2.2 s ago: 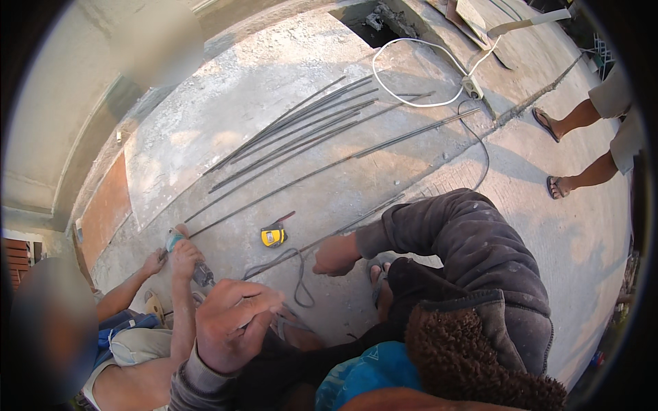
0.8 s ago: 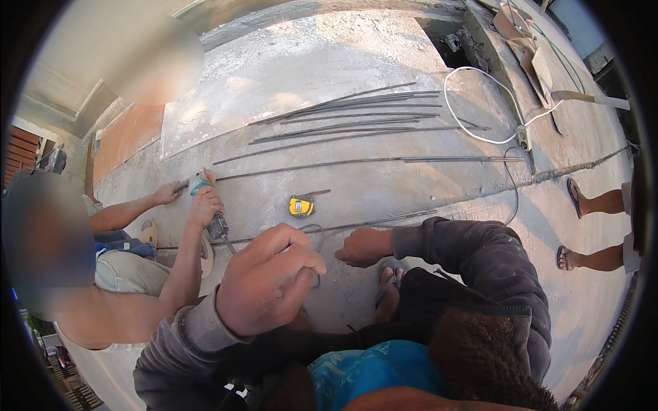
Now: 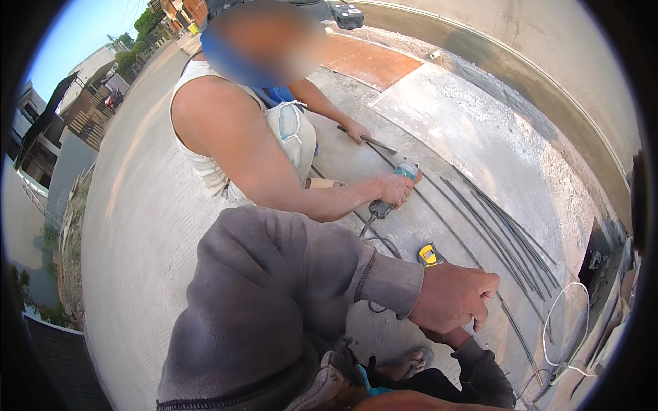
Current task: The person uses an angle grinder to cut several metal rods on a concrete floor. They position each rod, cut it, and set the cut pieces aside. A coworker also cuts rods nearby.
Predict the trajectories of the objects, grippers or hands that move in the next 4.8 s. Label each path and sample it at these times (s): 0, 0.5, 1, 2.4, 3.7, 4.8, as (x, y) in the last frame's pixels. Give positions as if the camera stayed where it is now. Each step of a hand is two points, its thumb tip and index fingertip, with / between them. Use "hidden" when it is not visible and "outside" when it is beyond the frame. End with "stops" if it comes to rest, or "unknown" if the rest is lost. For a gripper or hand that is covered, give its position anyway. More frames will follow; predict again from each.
left hand: (463, 322)/(467, 330) (465, 296)/(471, 304) (465, 298)/(482, 302) (469, 288)/(503, 259) (465, 286)/(502, 260) (467, 290)/(510, 265)
right hand: (417, 322)/(417, 316) (477, 294)/(471, 289) (476, 292)/(471, 282) (463, 294)/(466, 291) (466, 292)/(472, 288) (468, 289)/(476, 276)

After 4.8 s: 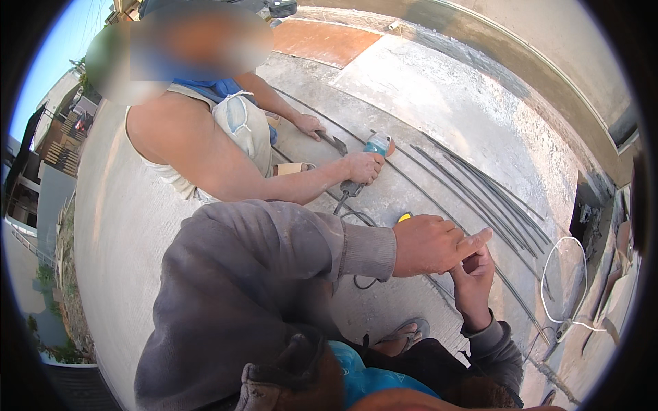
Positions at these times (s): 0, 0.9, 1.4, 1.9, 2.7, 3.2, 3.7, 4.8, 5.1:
left hand: (445, 258)/(487, 227) (446, 251)/(487, 226) (424, 248)/(469, 231) (421, 242)/(465, 225) (415, 234)/(464, 216) (414, 237)/(460, 212) (415, 233)/(456, 215) (417, 243)/(450, 203) (414, 235)/(452, 202)
right hand: (446, 256)/(454, 242) (443, 255)/(455, 239) (424, 257)/(432, 251) (426, 252)/(434, 244) (423, 246)/(428, 239) (421, 248)/(427, 241) (423, 245)/(425, 240) (427, 254)/(437, 249) (431, 256)/(442, 253)

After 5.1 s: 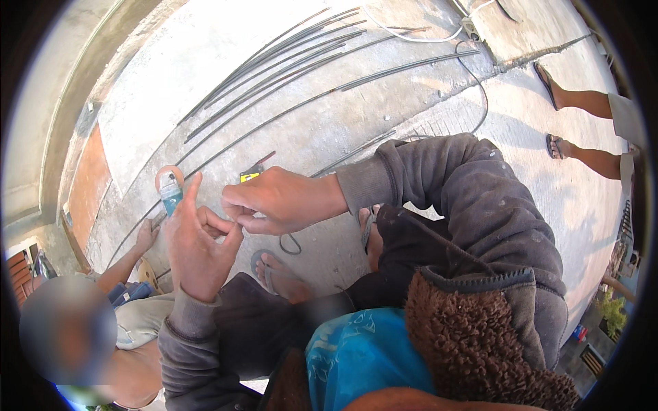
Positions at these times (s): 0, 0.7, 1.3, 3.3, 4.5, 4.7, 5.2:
teal angle grinder: (172, 195) (172, 195) (172, 195) (172, 195) (172, 166) (168, 163) (171, 159)
left hand: (225, 226)/(196, 175) (257, 227)/(225, 174) (296, 287)/(288, 276) (308, 280)/(307, 267) (192, 163)/(173, 175) (187, 163)/(176, 172) (188, 159)/(185, 159)
right hand: (245, 223)/(244, 212) (267, 219)/(260, 208) (287, 214)/(287, 217) (289, 230)/(291, 223) (272, 211)/(278, 207) (261, 224)/(266, 219) (252, 245)/(259, 236)

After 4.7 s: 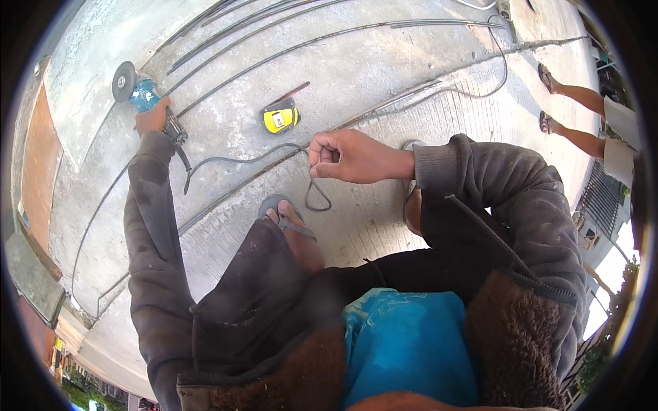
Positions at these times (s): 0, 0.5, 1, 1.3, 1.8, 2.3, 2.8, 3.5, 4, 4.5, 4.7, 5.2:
teal angle grinder: (147, 100) (156, 89) (375, 87) (426, 77) (523, 84) (569, 187) (590, 246) (562, 143) (551, 99) (484, 70) (471, 61) (442, 42)
long metal rod: (252, 68) (252, 68) (252, 68) (252, 68) (252, 68) (252, 68) (252, 68) (252, 68) (252, 68) (252, 68) (252, 68) (299, 53)
black power cord: (311, 183) (311, 183) (311, 183) (311, 183) (402, 133) (367, 151) (525, 190) (498, 43) stops
left hand: (170, 98)/(152, 113) (177, 91)/(171, 93) (333, 125)/(320, 83) (404, 112)/(373, 46) (435, 141)/(429, 130) (380, 154)/(376, 141) (506, 199)/(499, 198) (509, 188)/(501, 143) (505, 176)/(501, 127) (465, 144)/(457, 109) (402, 66)/(396, 56) (341, 46)/(339, 43)
right hand: (318, 174)/(321, 166) (324, 205)/(328, 191) (353, 114)/(318, 102) (413, 61)/(373, 54) (521, 72)/(506, 60) (560, 184)/(564, 177) (584, 240)/(592, 236) (527, 124)/(526, 117) (516, 93)/(521, 82) (470, 80)/(471, 78) (456, 72)/(458, 70) (429, 60)/(433, 55)

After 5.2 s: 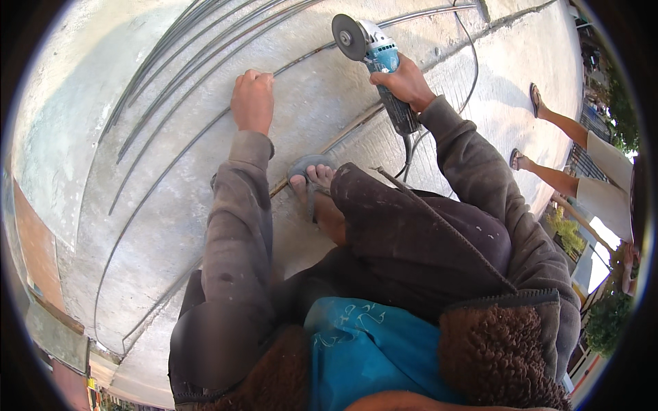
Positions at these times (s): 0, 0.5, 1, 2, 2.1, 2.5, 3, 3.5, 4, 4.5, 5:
teal angle grinder: (383, 67) (379, 67) (378, 65) (380, 58) (381, 56) (384, 57) (381, 51) (402, 61) (397, 67) (393, 63) (392, 58)
left hand: (272, 82)/(269, 78) (270, 81)/(270, 80) (270, 80)/(270, 81) (273, 79)/(274, 80) (274, 79)/(275, 80) (276, 78)/(278, 79) (276, 78)/(278, 79) (287, 71)/(275, 72) (290, 67)/(274, 75) (292, 68)/(278, 77) (295, 68)/(282, 75)
right hand: (374, 78)/(381, 65) (370, 78)/(377, 63) (367, 78)/(376, 64) (372, 72)/(376, 60) (372, 69)/(375, 59) (377, 72)/(378, 62) (376, 66)/(376, 57) (392, 74)/(394, 64) (387, 82)/(392, 66) (384, 77)/(391, 63) (386, 74)/(391, 61)

